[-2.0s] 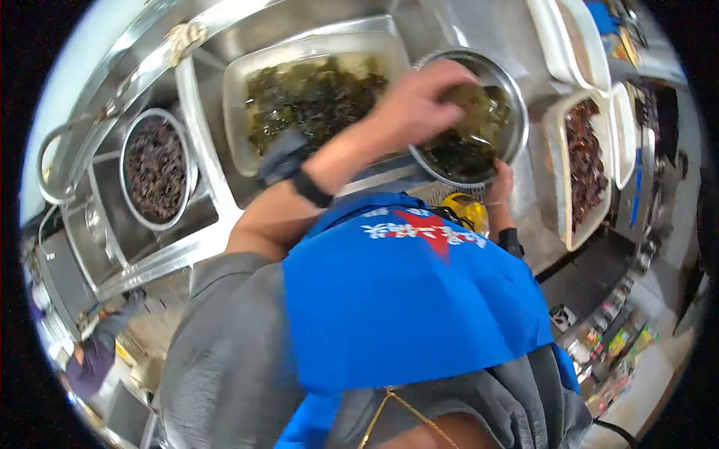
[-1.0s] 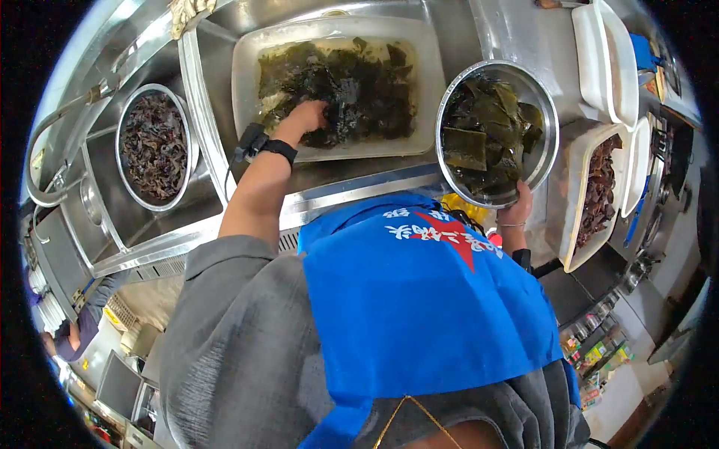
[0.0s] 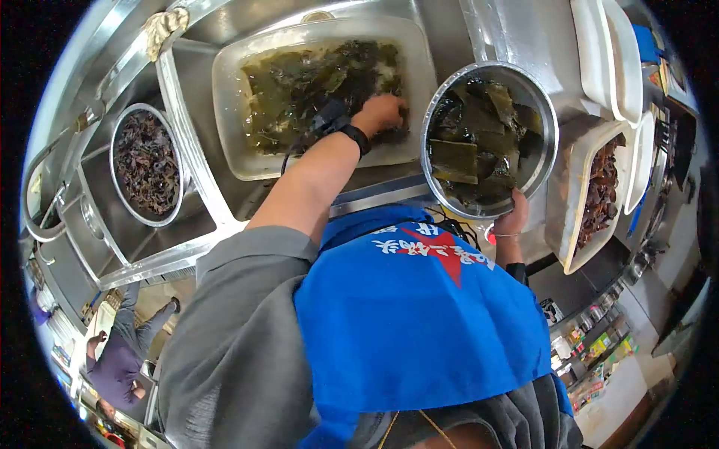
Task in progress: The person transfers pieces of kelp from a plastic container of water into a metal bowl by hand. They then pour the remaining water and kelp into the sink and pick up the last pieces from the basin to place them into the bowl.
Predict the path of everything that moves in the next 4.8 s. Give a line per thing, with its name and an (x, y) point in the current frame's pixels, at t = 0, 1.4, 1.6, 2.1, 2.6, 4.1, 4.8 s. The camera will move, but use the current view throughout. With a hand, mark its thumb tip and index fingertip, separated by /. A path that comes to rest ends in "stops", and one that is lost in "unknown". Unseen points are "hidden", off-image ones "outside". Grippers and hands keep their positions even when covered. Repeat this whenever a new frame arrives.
olive-green kelp piece: hidden (295, 115) (302, 111) (517, 120) (514, 122) hidden hidden
left hand: (401, 122)/(405, 108) (300, 109)/(307, 95) (305, 109)/(314, 95) (408, 73)/(413, 53) (383, 132)/(382, 105) (340, 107)/(340, 98) (376, 85)/(367, 62)
right hand: (502, 198)/(512, 187) (516, 188)/(511, 178) (516, 188)/(511, 180) (511, 187)/(509, 180) (515, 189)/(509, 182) (516, 189)/(513, 180) (502, 195)/(511, 186)

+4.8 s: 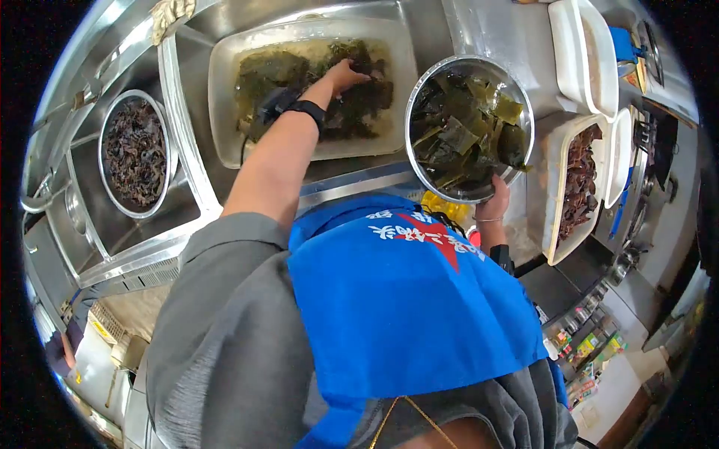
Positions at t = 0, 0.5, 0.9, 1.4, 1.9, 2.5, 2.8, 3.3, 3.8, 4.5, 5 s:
broad kelp strip: hidden hidden hidden (323, 113) (435, 103) (418, 91) (419, 92) (414, 91) (413, 90) (433, 88) (435, 104)
left hand: (361, 84)/(354, 63) (392, 108)/(387, 91) (317, 77)/(305, 59) (318, 107)/(311, 98) (434, 135)/(440, 110) (269, 100)/(253, 83) (296, 119)/(293, 105) (307, 69)/(304, 61) (284, 82)/(277, 64) (450, 84)/(448, 56) (428, 102)/(419, 92)
right hand: (483, 184)/(491, 175) (481, 185)/(492, 174) (496, 175)/(492, 169) (493, 175)/(489, 168) (493, 177)/(488, 170) (494, 178)/(492, 172) (498, 176)/(492, 170) (485, 179)/(490, 170) (492, 178)/(491, 172) (494, 171)/(486, 167) (497, 180)/(496, 165)

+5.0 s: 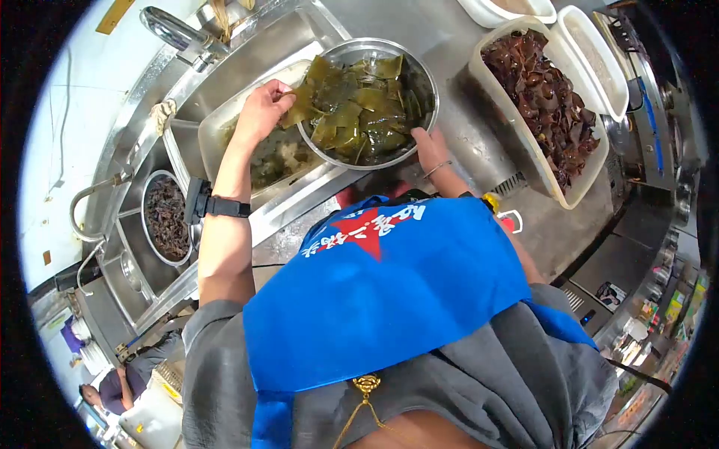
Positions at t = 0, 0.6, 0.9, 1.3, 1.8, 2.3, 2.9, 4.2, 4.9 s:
round metal bowl: (368, 103) (371, 105) (370, 107) (365, 105) (369, 104) (376, 102) (383, 101) stops
olive-green kelp piece: hidden (421, 92) (418, 94) (324, 114) hidden hidden hidden hidden hidden
olive-green kelp piece: hidden hidden hidden hidden hidden hidden hidden (286, 116) (248, 82)
left hand: (292, 98)/(288, 95) (424, 111)/(412, 100) (414, 113)/(405, 105) (317, 120)/(315, 112) (223, 160)/(225, 153) (269, 176)/(273, 161) (249, 132)/(246, 122) (285, 120)/(277, 119) (249, 90)/(249, 86)

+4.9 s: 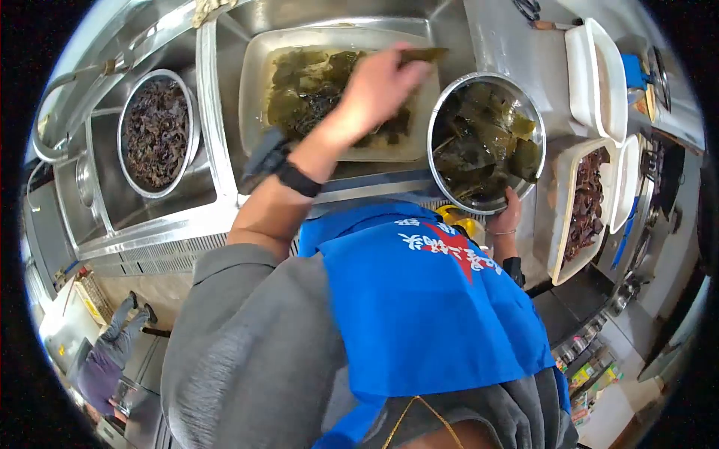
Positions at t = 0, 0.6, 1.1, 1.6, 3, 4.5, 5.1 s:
left hand: (425, 71)/(411, 56) (296, 101)/(291, 88) (332, 98)/(337, 93) (376, 94)/(374, 84) (442, 92)/(439, 72) (364, 117)/(366, 96) (352, 110)/(352, 96)

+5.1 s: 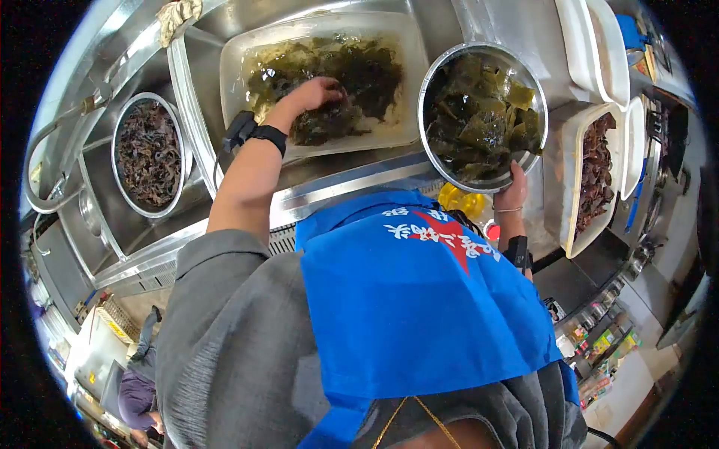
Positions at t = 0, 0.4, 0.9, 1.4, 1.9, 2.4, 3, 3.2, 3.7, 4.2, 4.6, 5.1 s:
translucent rectangular plastic container: (322, 85) (322, 85) (322, 85) (322, 85) (322, 85) (322, 85) (322, 85) (322, 87) (313, 99) (328, 105) (322, 91) (325, 76)
olive-green kelp piece: hidden hidden hidden hidden (290, 69) (485, 140) hidden hidden hidden hidden hidden hidden
left hand: (339, 100)/(337, 85) (357, 82)/(358, 62) (385, 135)/(386, 115) (327, 96)/(323, 82) (305, 81)/(302, 69) (475, 140)/(486, 122) (258, 153)/(254, 143) (280, 157)/(285, 149) (276, 162)/(274, 154) (270, 147)/(278, 123) (265, 106)/(268, 100) (329, 35)/(311, 13)
right hand: (505, 168)/(510, 158) (505, 171)/(510, 161) (501, 172)/(510, 161) (515, 162)/(508, 157) (512, 160)/(508, 155) (511, 161)/(506, 150) (512, 160)/(501, 154) (509, 159)/(501, 153) (511, 162)/(507, 154) (517, 169)/(512, 162) (519, 168)/(513, 160) (512, 160)/(509, 152)

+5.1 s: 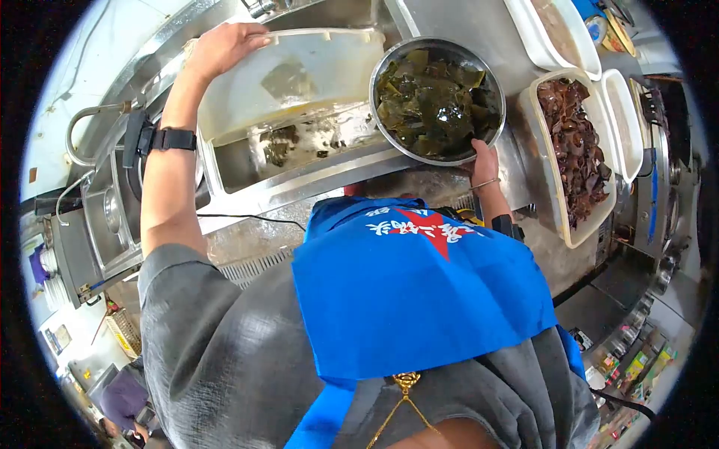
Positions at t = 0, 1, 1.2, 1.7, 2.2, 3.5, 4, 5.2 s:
round metal bowl: (437, 101) (435, 101) (436, 101) (436, 100) (436, 99) (443, 103) (442, 104) (447, 120)
translucent rectangular plastic container: (290, 83) (213, 99) (205, 102) (201, 104) (184, 95) (170, 152) (170, 144) (170, 144)
left hand: (264, 40)/(259, 32) (129, 85)/(134, 85) (119, 88)/(124, 89) (119, 88)/(121, 89) (116, 83)/(115, 82) (161, 154)/(142, 143) (288, 112)/(286, 96) (320, 108)/(319, 109)
right hand: (474, 142)/(472, 137) (473, 138)/(469, 130) (474, 139)/(469, 133) (473, 139)/(470, 133) (474, 138)/(470, 133) (477, 141)/(473, 137) (476, 139)/(471, 138) (473, 156)/(478, 151)

